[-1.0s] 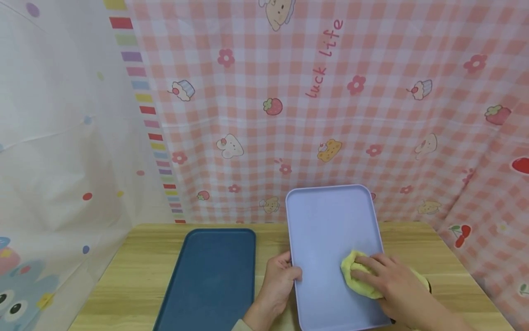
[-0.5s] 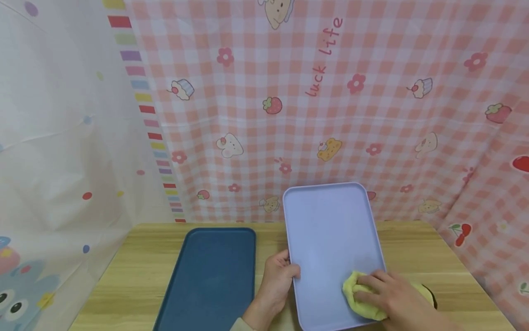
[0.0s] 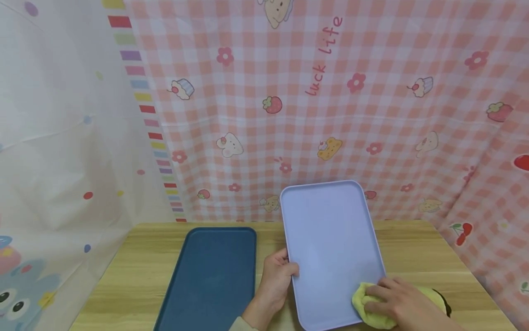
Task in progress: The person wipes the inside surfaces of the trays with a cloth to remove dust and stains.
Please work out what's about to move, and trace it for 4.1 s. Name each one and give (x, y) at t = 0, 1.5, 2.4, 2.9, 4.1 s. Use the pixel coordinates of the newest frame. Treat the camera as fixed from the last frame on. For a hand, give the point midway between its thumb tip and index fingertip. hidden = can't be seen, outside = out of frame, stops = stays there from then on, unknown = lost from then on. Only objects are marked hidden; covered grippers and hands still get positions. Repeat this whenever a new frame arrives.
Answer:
lavender plastic tray: (333, 254) (334, 272) (334, 278) (337, 278) (344, 278)
yellow cleaning cloth: (371, 305) (416, 274) stops
left hand: (299, 259) (299, 265) (300, 271) (303, 273) (301, 268)
right hand: (358, 317) (411, 278) stops

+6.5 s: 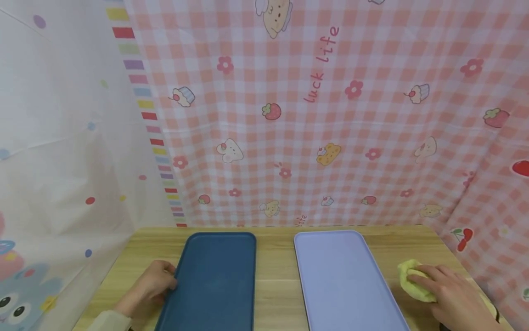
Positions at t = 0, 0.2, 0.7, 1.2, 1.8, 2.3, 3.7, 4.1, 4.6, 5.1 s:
dark blue plastic tray: (213, 284) (214, 284) (216, 282) (220, 279) (230, 275) (248, 266) (311, 264) (316, 265) stops
yellow cleaning cloth: (416, 280) (416, 281) (414, 281) (417, 281) (415, 272) (409, 256) (361, 226) (356, 218) (350, 216) (348, 213)
left hand: (179, 276) (180, 276) (185, 272) (194, 273) (203, 269) (217, 262) (272, 253) (277, 257) (279, 260) (281, 261)
right hand: (411, 286) (411, 285) (409, 284) (413, 284) (408, 275) (405, 260) (360, 228) (354, 220) (347, 217) (343, 213)

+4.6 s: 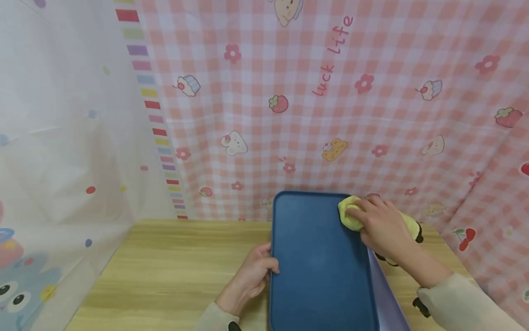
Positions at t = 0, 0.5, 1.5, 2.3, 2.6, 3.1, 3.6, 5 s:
yellow cleaning cloth: (355, 213) (353, 210) (330, 208) (308, 209) (300, 210) (296, 215) (293, 227) (330, 229)
right hand: (351, 214) (348, 210) (325, 209) (304, 209) (296, 211) (293, 217) (290, 229) (327, 230)

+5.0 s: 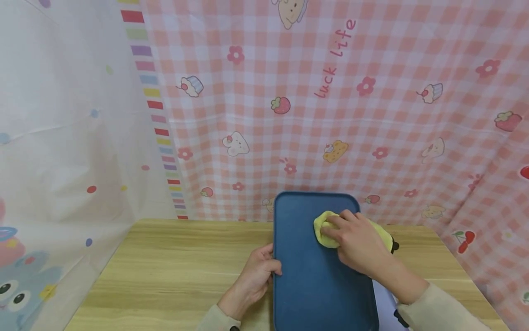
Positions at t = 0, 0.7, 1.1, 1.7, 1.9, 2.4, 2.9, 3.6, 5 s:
yellow cleaning cloth: (331, 230) (348, 230) (348, 239) (344, 246) (338, 246) (327, 248) (313, 251) (292, 254) (304, 269)
right hand: (328, 231) (345, 232) (346, 241) (343, 248) (338, 248) (326, 249) (312, 253) (292, 256) (305, 271)

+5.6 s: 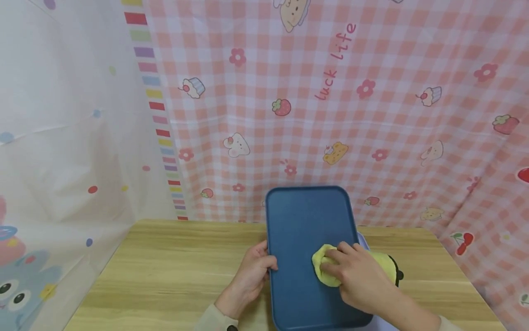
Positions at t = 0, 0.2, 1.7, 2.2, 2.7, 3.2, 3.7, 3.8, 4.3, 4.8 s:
yellow cleaning cloth: (330, 265) (337, 264) (341, 273) (321, 273) (298, 276) (287, 283) (294, 289) (298, 289) (318, 284) (341, 279)
right hand: (329, 266) (336, 264) (343, 274) (322, 274) (299, 278) (288, 285) (297, 292) (300, 291) (318, 285) (341, 280)

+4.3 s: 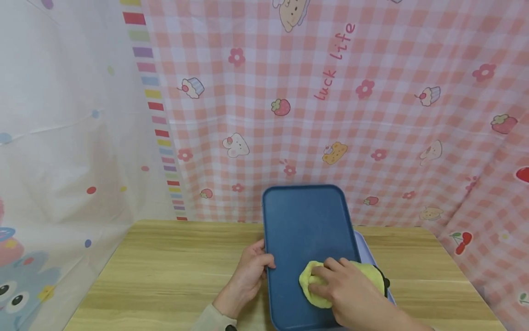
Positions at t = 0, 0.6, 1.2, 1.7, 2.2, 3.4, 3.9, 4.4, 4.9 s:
yellow cleaning cloth: (317, 284) (341, 279) (351, 287) (349, 297) (325, 302) (289, 300) (292, 284) (296, 263) (288, 248)
right hand: (318, 285) (340, 280) (349, 287) (346, 300) (315, 309) (281, 310) (292, 288) (297, 267) (288, 251)

